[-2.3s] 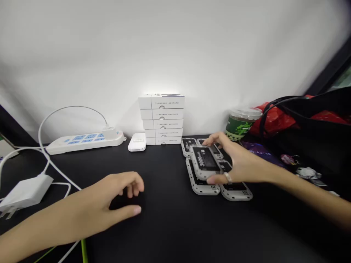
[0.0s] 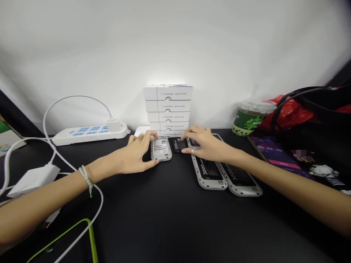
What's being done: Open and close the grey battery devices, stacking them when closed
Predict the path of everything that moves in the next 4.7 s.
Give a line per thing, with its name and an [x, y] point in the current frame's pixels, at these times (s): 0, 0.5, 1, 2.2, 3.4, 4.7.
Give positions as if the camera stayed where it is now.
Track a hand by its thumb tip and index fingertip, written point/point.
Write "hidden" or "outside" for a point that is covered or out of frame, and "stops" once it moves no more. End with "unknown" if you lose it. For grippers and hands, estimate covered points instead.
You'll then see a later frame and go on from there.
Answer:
grey battery device: [161, 148] [160, 158] stops
grey battery device: hidden [197, 139] [192, 180] [176, 198] [161, 146] [160, 155]
grey battery device: [209, 171] [209, 171] [209, 171] [209, 171] [209, 171] [196, 199]
black 3000mAh battery: hidden [197, 138] [191, 177] [174, 192] [180, 143] [180, 143]
black 3000mAh battery: [209, 169] [209, 169] [209, 169] [209, 169] [209, 169] [195, 192]
left hand: [158, 160]/[157, 141] [161, 168]/[156, 140] [175, 212]/[169, 149] [168, 234]/[159, 180] [158, 157]/[152, 137] [201, 235]/[184, 185]
right hand: [183, 149]/[182, 142] [198, 150]/[193, 126] [189, 159]/[194, 145] [171, 204]/[177, 182] [183, 154]/[177, 144] [195, 224]/[186, 176]

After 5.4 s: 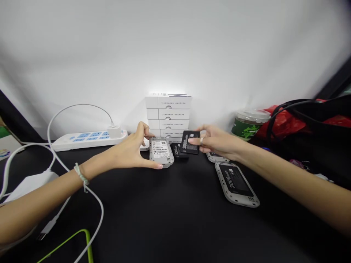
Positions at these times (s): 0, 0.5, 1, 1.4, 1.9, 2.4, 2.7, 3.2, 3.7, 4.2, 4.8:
grey battery device: [161, 152] [160, 149] [162, 147] [161, 159] stops
grey battery device: [217, 156] [215, 152] [215, 150] [195, 179] [180, 205] [172, 164] [158, 149] [161, 146] [161, 146] [161, 145] [161, 155]
grey battery device: [236, 183] [236, 183] [236, 183] [236, 183] [236, 183] [236, 183] [236, 183] [236, 183] [236, 183] [236, 183] [195, 197]
black 3000mAh battery: [190, 142] [181, 149] [179, 153] stops
black 3000mAh battery: hidden hidden [214, 148] [194, 175] [179, 199] [180, 149] [186, 147] [179, 147] [179, 147] [180, 151] [180, 151]
black 3000mAh battery: [236, 180] [236, 180] [236, 180] [236, 180] [236, 180] [236, 180] [236, 180] [236, 180] [236, 180] [236, 180] [194, 193]
left hand: [164, 167]/[147, 140] [162, 163]/[149, 142] [165, 153]/[149, 136] [191, 213]/[172, 163] [185, 242]/[175, 189] [175, 184]/[159, 149] [162, 162]/[144, 138] [162, 157]/[148, 140] [162, 156]/[151, 138] [163, 155]/[153, 137] [187, 247]/[180, 201]
right hand: [184, 141]/[191, 133] [183, 148]/[189, 143] [209, 160]/[204, 140] [198, 206]/[186, 167] [165, 203]/[173, 185] [184, 149]/[194, 130] [184, 144]/[188, 140] [180, 146]/[187, 143] [182, 147]/[187, 142] [211, 171]/[207, 153] [197, 238]/[188, 185]

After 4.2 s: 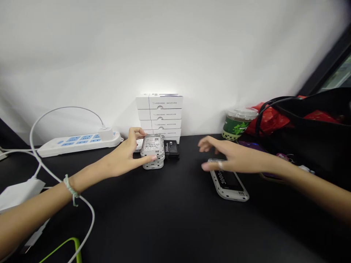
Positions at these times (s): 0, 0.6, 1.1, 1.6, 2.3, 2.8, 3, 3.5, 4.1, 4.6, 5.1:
grey battery device: [153, 146] [154, 156] stops
grey battery device: [228, 180] [186, 196] [179, 186] [152, 144] stops
black 3000mAh battery: [228, 178] [185, 192] [185, 180] [177, 146] [172, 147] stops
left hand: [156, 156]/[145, 138] [180, 247]/[173, 201] [177, 213]/[170, 179] [156, 153]/[137, 141] [116, 130]/[105, 143] [108, 158]/[92, 177] [109, 160]/[93, 180] [116, 169]/[101, 187] [129, 196]/[118, 203] [129, 203]/[118, 209] [155, 155]/[153, 129]
right hand: [203, 169]/[200, 152] [190, 236]/[181, 184] [178, 193]/[189, 170] [175, 146]/[178, 138] outside outside outside outside [184, 208]/[204, 210] [184, 208]/[200, 210] [184, 208]/[200, 211]

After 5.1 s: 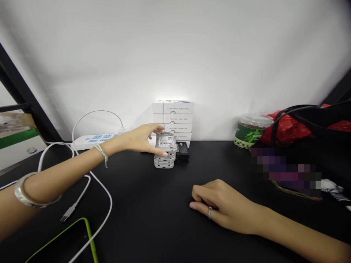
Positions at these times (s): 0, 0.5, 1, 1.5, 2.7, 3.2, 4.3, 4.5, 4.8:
grey battery device: [165, 156] [165, 156] [165, 156] [165, 156] [165, 156] [165, 156] [167, 146] [167, 148] [171, 159]
grey battery device: [166, 142] [179, 175] [182, 209] [181, 211] [181, 208] [209, 178] [201, 158] stops
black 3000mAh battery: [183, 148] [183, 148] [183, 148] [190, 154] [180, 203] [209, 174] [199, 154] stops
left hand: [167, 154]/[166, 131] [179, 206]/[176, 152] [189, 257]/[172, 189] [173, 256]/[175, 180] [182, 250]/[175, 185] [153, 215]/[153, 191] [163, 152]/[160, 139] [167, 158]/[167, 136] [169, 176]/[166, 144]
right hand: [192, 204]/[208, 209] [195, 175]/[206, 187] [188, 147]/[194, 152] [191, 153]/[190, 146] [185, 248]/[168, 184] [217, 198]/[205, 165] [211, 149]/[216, 152] stops

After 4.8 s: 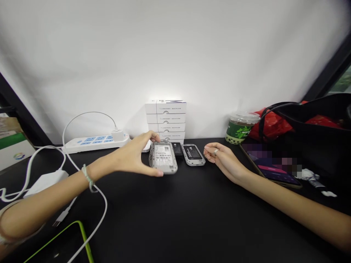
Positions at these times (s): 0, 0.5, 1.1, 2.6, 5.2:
grey battery device: [165, 158] [179, 200] [180, 201] [178, 199] [207, 148]
black 3000mAh battery: [177, 148] [177, 148] [177, 149] [177, 195] [207, 146]
left hand: [163, 174]/[160, 143] [180, 239]/[163, 196] [164, 230]/[159, 184] [178, 234]/[169, 187] unknown
right hand: [204, 147]/[208, 148] [204, 146]/[208, 149] [175, 158]/[175, 144] [190, 239]/[169, 179] unknown

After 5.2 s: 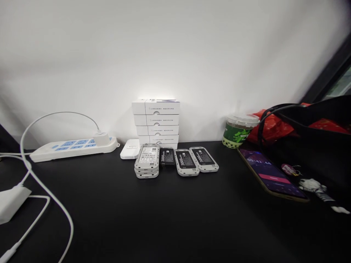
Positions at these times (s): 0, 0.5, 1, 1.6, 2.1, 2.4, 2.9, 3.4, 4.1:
grey battery device: [148, 158] [148, 158] [148, 158] [148, 158] [149, 160] [170, 195] [174, 203] stops
black 3000mAh battery: [167, 156] [167, 156] [167, 156] [167, 156] [167, 156] [167, 156] [167, 156] [168, 155] [171, 191]

